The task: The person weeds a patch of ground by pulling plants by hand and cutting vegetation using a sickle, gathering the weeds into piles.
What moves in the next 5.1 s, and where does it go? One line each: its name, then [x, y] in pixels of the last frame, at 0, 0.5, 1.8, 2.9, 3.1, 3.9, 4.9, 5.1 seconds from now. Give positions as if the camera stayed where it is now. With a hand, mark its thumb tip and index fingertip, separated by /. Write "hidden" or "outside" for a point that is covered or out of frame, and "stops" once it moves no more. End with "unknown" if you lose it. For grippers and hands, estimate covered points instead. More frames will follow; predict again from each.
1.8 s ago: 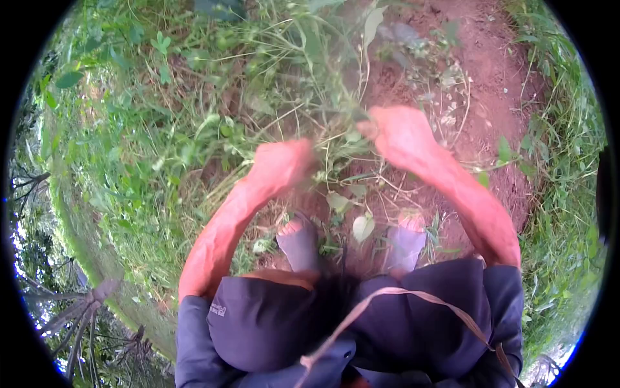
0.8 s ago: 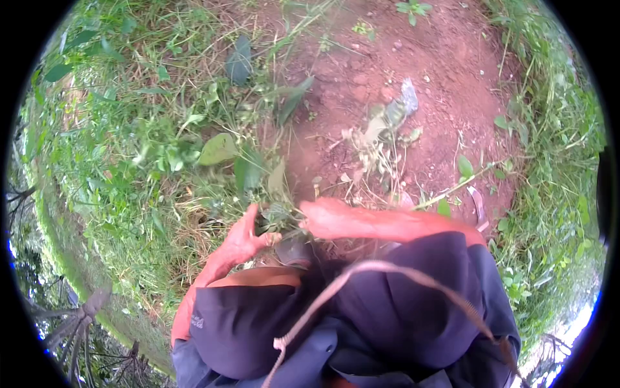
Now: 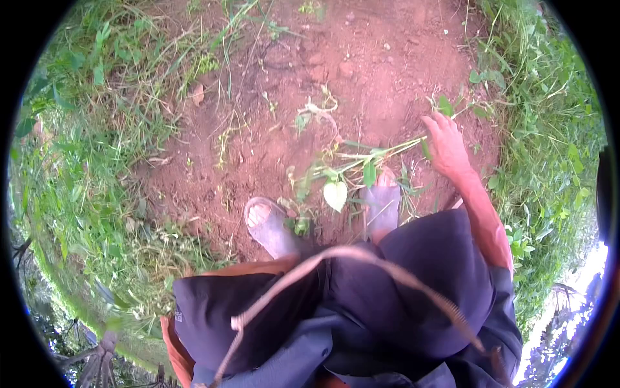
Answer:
bundle of broad-leaved vine stems: [373, 158] [350, 180] [344, 130] [257, 134] [322, 70] [391, 31] [389, 1] [385, 0]
left hand: [163, 304]/[154, 305] [288, 138]/[299, 93] [310, 165]/[311, 159] [401, 87]/[331, 66] [448, 35]/[422, 47] [431, 38]/[420, 41] outside outside/[377, 0]
right hand: [432, 140]/[428, 123] [395, 205]/[391, 203] [357, 142]/[345, 150] [456, 214]/[457, 217] [450, 209]/[453, 213] [476, 220]/[478, 222] [389, 313]/[390, 312] [471, 261]/[473, 257]

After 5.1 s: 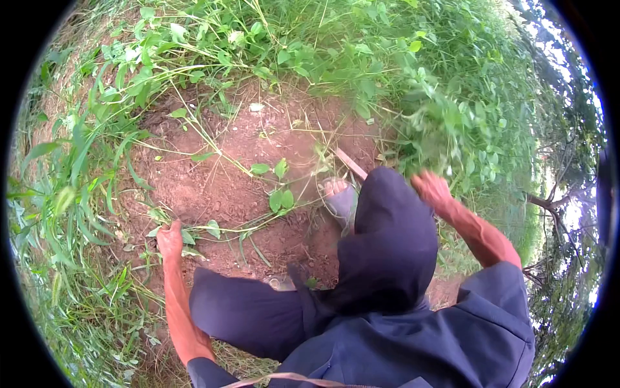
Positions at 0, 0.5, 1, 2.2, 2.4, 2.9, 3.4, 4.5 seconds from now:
bundle of broad-leaved vine stems: [179, 228] [192, 207] [211, 178] [206, 175] [205, 171] [208, 167] [207, 170] [208, 165]
left hand: [176, 220]/[177, 225] [205, 201]/[200, 212] [226, 175]/[218, 185] [223, 181]/[214, 190] [225, 180]/[215, 185] [223, 178]/[213, 184] [222, 182]/[212, 187] [224, 176]/[213, 183]
right hand: [417, 185]/[416, 178] [362, 109]/[353, 99] [356, 137]/[352, 137] [294, 78]/[293, 76] [339, 106]/[337, 102] [377, 63]/[379, 41] [336, 49]/[330, 35] [369, 117]/[369, 118]

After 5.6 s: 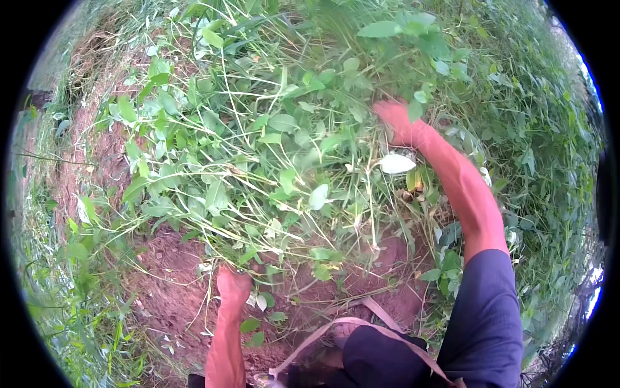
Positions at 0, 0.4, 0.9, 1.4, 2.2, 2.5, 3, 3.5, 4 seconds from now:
bundle of broad-leaved vine stems: [223, 247] [221, 238] [221, 230] [222, 234] [228, 289] [173, 277] [138, 298] [136, 313] [144, 334]
wisp of dry yellowish stalks: hidden hidden hidden hidden hidden [450, 227] [445, 211] [327, 280] [316, 288]
left hand: [256, 267]/[240, 257] [254, 269]/[242, 262] [253, 266]/[235, 258] [250, 271]/[243, 258] [256, 333]/[259, 324] [165, 317]/[163, 313] [128, 360]/[125, 355] [128, 364]/[128, 361] [136, 376]/[134, 375]
right hand: [385, 134]/[373, 105] [373, 122]/[372, 98] [383, 140]/[373, 136] [403, 231]/[400, 227] [275, 362]/[280, 355] [407, 264]/[404, 238] [441, 209]/[434, 216] [329, 273]/[327, 246] [336, 298]/[342, 281]

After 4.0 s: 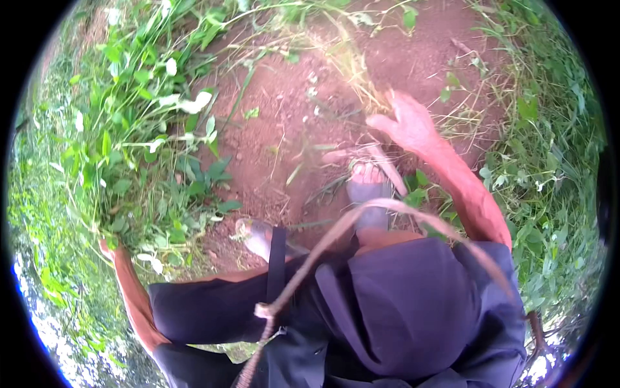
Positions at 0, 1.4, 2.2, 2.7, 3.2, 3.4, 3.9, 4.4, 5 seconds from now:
bundle of broad-leaved vine stems: [131, 170] [140, 124] [137, 115] [127, 114] [142, 80] [152, 48] [163, 50] [156, 60] [155, 57]
wisp of dry yellowish stalks: [358, 78] [401, 99] [564, 131] outside hidden hidden hidden hidden hidden
left hand: [111, 224]/[109, 224] [122, 209]/[128, 208] [138, 220]/[133, 217] [116, 220]/[109, 214] [130, 178]/[113, 168] [142, 127]/[129, 122] [171, 115]/[163, 114] [179, 126]/[168, 120] [179, 112]/[170, 113]
right hand: [374, 116]/[383, 103] [392, 151]/[415, 144] [529, 169]/[525, 166] outside outside outside [427, 1]/outside outside outside

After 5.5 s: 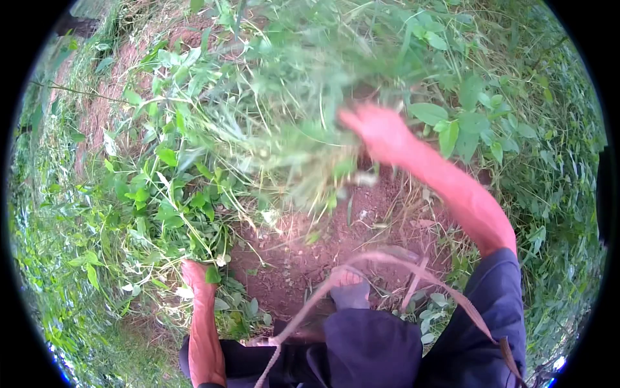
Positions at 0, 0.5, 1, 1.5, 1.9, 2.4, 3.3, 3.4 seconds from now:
bundle of broad-leaved vine stems: [179, 209] [181, 214] [178, 215] [172, 223] [177, 232] [173, 241] [189, 249] [194, 249]
bunch of long grass and weeds: [300, 131] [280, 103] [311, 114] [230, 212] [244, 155] [215, 236] [216, 207] [226, 214]
left hand: [204, 267]/[190, 260] [210, 265]/[190, 260] [208, 264]/[192, 260] [202, 258]/[197, 252] [201, 256]/[193, 258] [212, 264]/[200, 263] [217, 280]/[217, 279] [226, 280]/[226, 277]
right hand: [370, 140]/[352, 121] [343, 105]/[327, 85] [350, 161]/[348, 134] [293, 228]/[288, 220] [307, 150]/[291, 128] [284, 251]/[279, 244] [278, 243]/[272, 220] [295, 252]/[284, 217]

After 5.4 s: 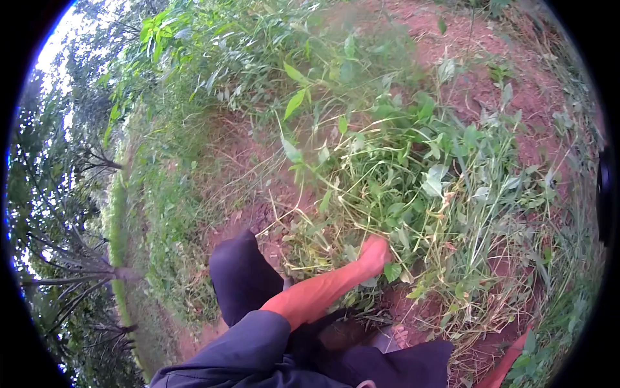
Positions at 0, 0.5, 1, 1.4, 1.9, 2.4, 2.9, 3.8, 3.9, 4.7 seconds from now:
bundle of broad-leaved vine stems: [378, 189] [377, 190] [382, 185] [383, 207] [390, 204] [311, 142] [155, 205] hidden hidden hidden
bunch of long grass and weeds: [480, 228] [480, 228] [480, 228] [459, 238] [434, 253] [352, 153] [167, 200] hidden hidden hidden
handful of thin trailing stems: hidden hidden hidden hidden hidden [485, 311] [485, 311] [323, 257] [253, 250] [265, 189]
left hand: [384, 252]/[383, 256] [381, 255]/[378, 249] [393, 255]/[395, 244] [401, 262]/[387, 249] [388, 256]/[397, 248] [285, 153]/[272, 146] [149, 234]/[143, 240] [277, 257]/[278, 247] [287, 269]/[299, 254] [197, 213]/[202, 215]

